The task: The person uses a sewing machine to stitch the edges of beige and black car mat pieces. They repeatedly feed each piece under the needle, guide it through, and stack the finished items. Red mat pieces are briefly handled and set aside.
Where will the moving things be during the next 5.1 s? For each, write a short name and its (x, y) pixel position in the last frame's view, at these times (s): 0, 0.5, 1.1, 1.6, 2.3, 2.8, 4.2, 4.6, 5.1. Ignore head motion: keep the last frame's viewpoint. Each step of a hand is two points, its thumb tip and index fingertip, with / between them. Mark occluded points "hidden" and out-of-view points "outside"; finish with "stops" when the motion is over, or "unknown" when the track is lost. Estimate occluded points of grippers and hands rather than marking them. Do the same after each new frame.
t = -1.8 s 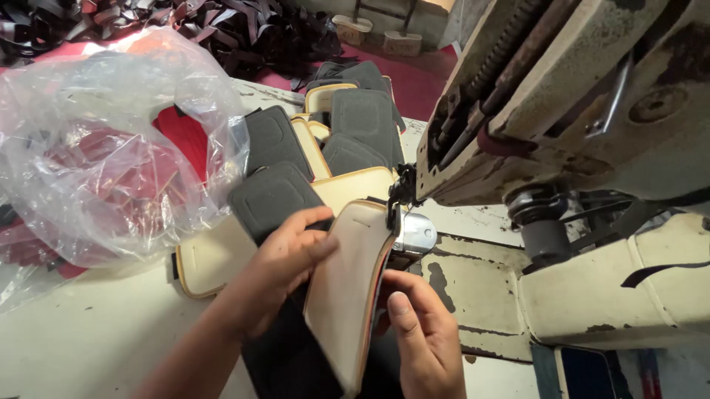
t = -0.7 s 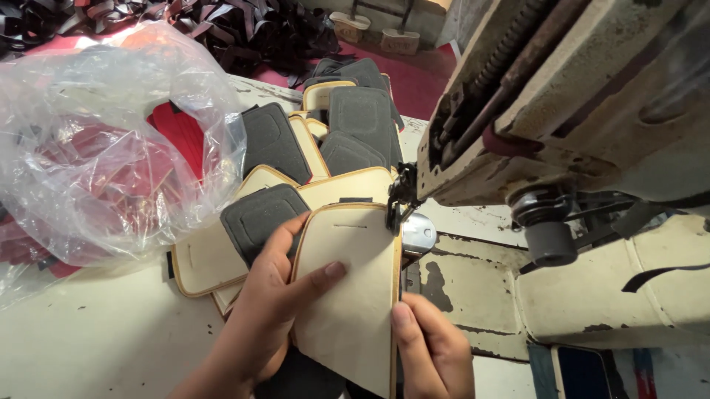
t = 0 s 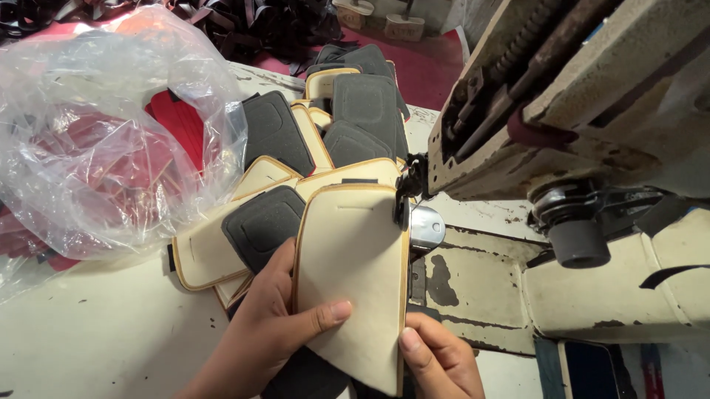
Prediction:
beige and black mat piece: (353, 283) (355, 268) (358, 268) (355, 266) (355, 236) (353, 210) (360, 205) (361, 198) (358, 187)
left hand: (342, 315)/(343, 250) (347, 300)/(348, 237) (354, 316)/(355, 231) (345, 326)/(323, 224) (355, 284)/(324, 191) (354, 248)/(324, 166) (356, 246)/(361, 183) (359, 238)/(359, 180) (357, 223)/(355, 170)
right hand: (406, 342)/(379, 325) (412, 342)/(380, 342) (410, 342)/(381, 334) (407, 354)/(380, 346) (409, 316)/(384, 323) (411, 284)/(384, 295) (412, 276)/(386, 286) (412, 269)/(389, 277) (415, 258)/(398, 261)

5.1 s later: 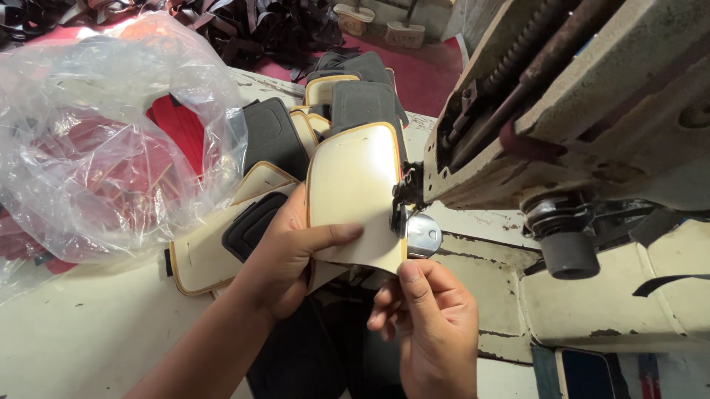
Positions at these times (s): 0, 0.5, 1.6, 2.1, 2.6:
beige and black mat piece: (355, 197) (358, 166) (363, 331) (349, 340) (337, 349)
left hand: (353, 233)/(352, 180) (351, 200)/(354, 154) (342, 356)/(347, 358) (339, 357)/(331, 361) (332, 349)/(320, 358)
right hand: (411, 270)/(394, 272) outside/(705, 322) unknown

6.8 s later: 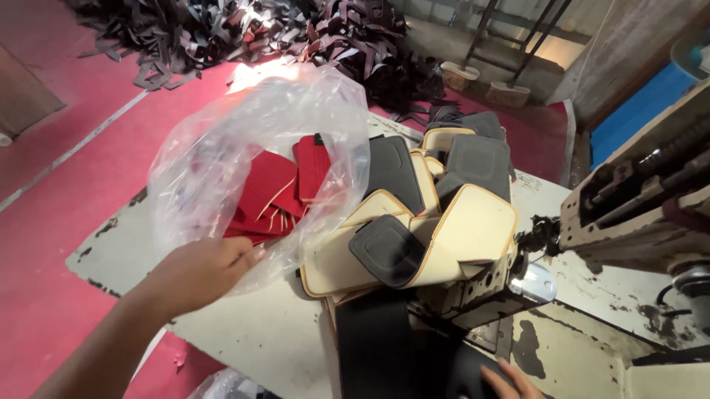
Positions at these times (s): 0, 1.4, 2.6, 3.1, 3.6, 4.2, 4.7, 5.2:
thick stack of red and beige mat pieces: (266, 197) (283, 192) (332, 221) (380, 300) (383, 379) (441, 378) (464, 380) outside
clear plastic bag: (257, 172) (277, 188) (253, 196) stops
left hand: (259, 248)/(246, 262) (289, 238)/(282, 179) (304, 233)/(301, 186) (359, 237)/(347, 169) outside/(336, 336) outside/(388, 303) outside/(428, 307) outside/(527, 350)
right hand: (456, 390)/(481, 366) (318, 273)/(314, 263) (347, 232)/(348, 209) (471, 281)/(462, 259) outside/(441, 391) outside outside outside

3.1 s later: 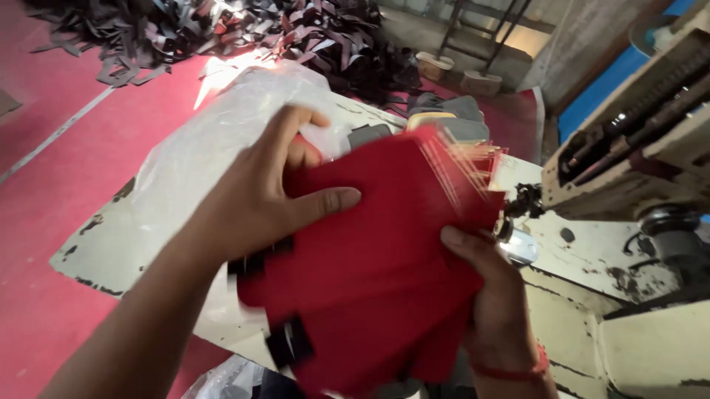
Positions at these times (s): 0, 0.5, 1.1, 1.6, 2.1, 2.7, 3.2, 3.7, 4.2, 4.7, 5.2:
thick stack of red and beige mat pieces: (372, 266) (377, 344) (431, 334) (452, 335) (545, 378) (634, 363) (582, 344) stops
thin stack of red and beige mat pieces: (295, 172) (295, 172) (295, 172) (295, 172) (295, 172) (295, 172) (295, 172) (295, 172) (296, 175) (302, 173) (247, 231)
clear plastic bag: (227, 166) (227, 166) (227, 166) (227, 166) (227, 166) (227, 166) (227, 166) (227, 166) (239, 166) (247, 164) (220, 196)
left hand: (350, 206)/(333, 143) (345, 366)/(329, 311) (397, 386)/(379, 269) (423, 382)/(416, 270) (542, 395)/(506, 301) (636, 337)/(614, 336) (576, 351)/(547, 292) (302, 210)/(294, 188) (294, 167)/(266, 146) (313, 159)/(306, 157) (225, 230)/(231, 222)
right hand: (453, 244)/(444, 226) (474, 381)/(430, 351) (434, 385)/(470, 358) outside/(439, 355) outside/(568, 387) outside (627, 390)/(636, 366) (448, 362)/(454, 323) (309, 259)/(301, 234) (314, 252)/(309, 246) (285, 265)/(299, 212)

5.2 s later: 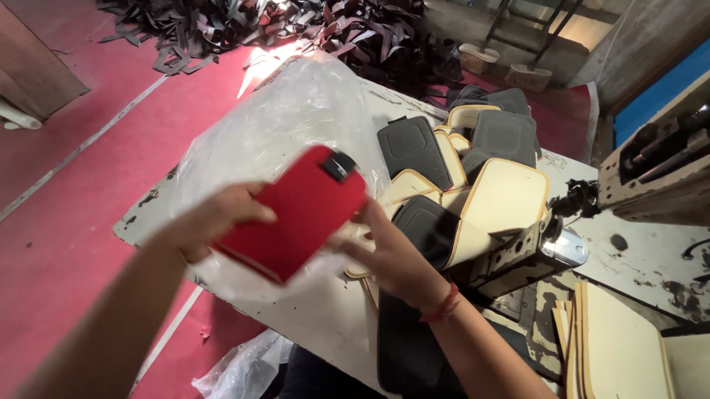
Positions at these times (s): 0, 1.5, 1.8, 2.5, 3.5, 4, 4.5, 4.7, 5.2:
thin stack of red and beige mat pieces: (294, 213) (556, 333) (548, 348) outside outside hidden hidden hidden hidden
beige mat piece with red back: hidden hidden hidden hidden hidden outside (497, 350) (486, 343) (482, 335)
black mat piece: (505, 346) (505, 346) (505, 346) (505, 346) (505, 346) (524, 389) (494, 357) (486, 350) (483, 343)
left hand: (274, 212)/(279, 204) (423, 311)/(424, 266) (449, 333)/(446, 288) outside/(564, 326) (490, 380)/(485, 306) (496, 380)/(506, 366) (457, 300)/(486, 291) (440, 283)/(477, 285) (472, 310)/(476, 277)
right hand: (330, 246)/(343, 197) outside/(589, 386) unknown

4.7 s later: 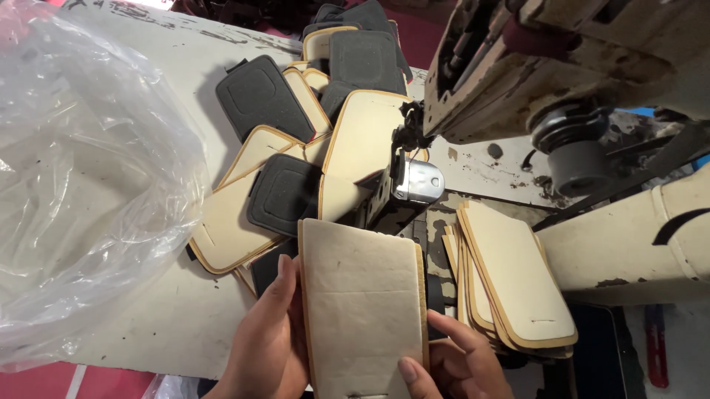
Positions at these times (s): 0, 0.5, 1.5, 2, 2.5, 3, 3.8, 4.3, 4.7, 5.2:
beige mat piece with red back: (363, 313) (355, 308) (340, 235) (341, 225) (345, 228) (345, 234) (340, 224) (338, 185) (339, 157) (339, 128)
black mat piece: (366, 319) (350, 311) hidden hidden hidden hidden hidden hidden hidden hidden
left hand: (291, 269)/(343, 255) (325, 293)/(336, 248) (322, 200)/(329, 171) (321, 188)/(328, 158) (323, 190)/(329, 160) (318, 266)/(329, 210) (315, 256)/(325, 209) (319, 220)/(327, 187) (321, 194)/(327, 168) (321, 167)/(321, 137)
right hand: (408, 368)/(433, 318) (405, 366)/(429, 315) (404, 259)/(384, 242) unknown

